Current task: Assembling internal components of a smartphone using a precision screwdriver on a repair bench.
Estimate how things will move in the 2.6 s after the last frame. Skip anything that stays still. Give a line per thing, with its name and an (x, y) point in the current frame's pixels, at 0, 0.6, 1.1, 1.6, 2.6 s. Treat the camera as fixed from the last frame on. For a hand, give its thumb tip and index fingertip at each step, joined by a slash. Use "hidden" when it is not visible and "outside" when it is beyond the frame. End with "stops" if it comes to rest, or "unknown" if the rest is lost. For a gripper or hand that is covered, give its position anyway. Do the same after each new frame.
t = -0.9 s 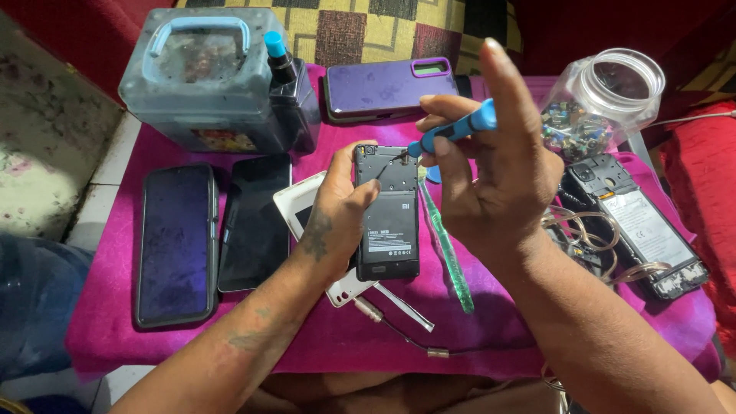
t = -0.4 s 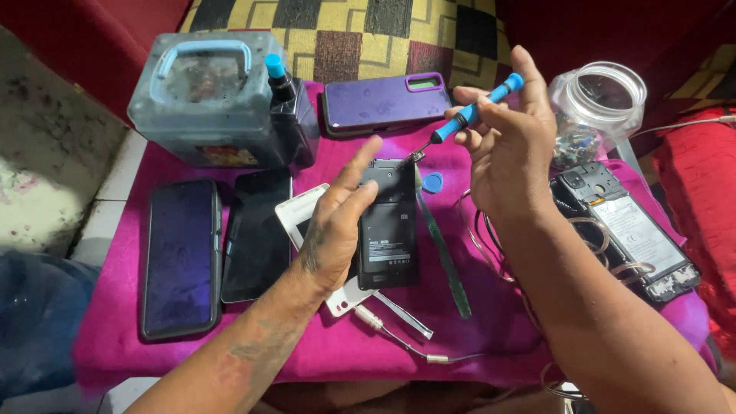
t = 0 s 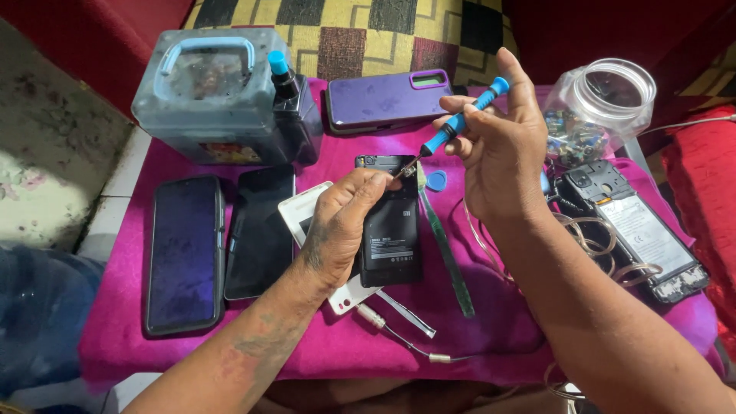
blue precision screwdriver: (455, 124) (462, 122) (432, 139) (433, 138) (481, 116)
left hand: (383, 179)/(396, 184) (384, 185)/(387, 197) (388, 184)/(395, 196) (387, 186)/(387, 212) (374, 208)/(346, 123)
right hand: (468, 114)/(502, 53) (473, 110)/(509, 45) (438, 128)/(459, 49) (440, 125)/(466, 48) (487, 97)/(537, 24)

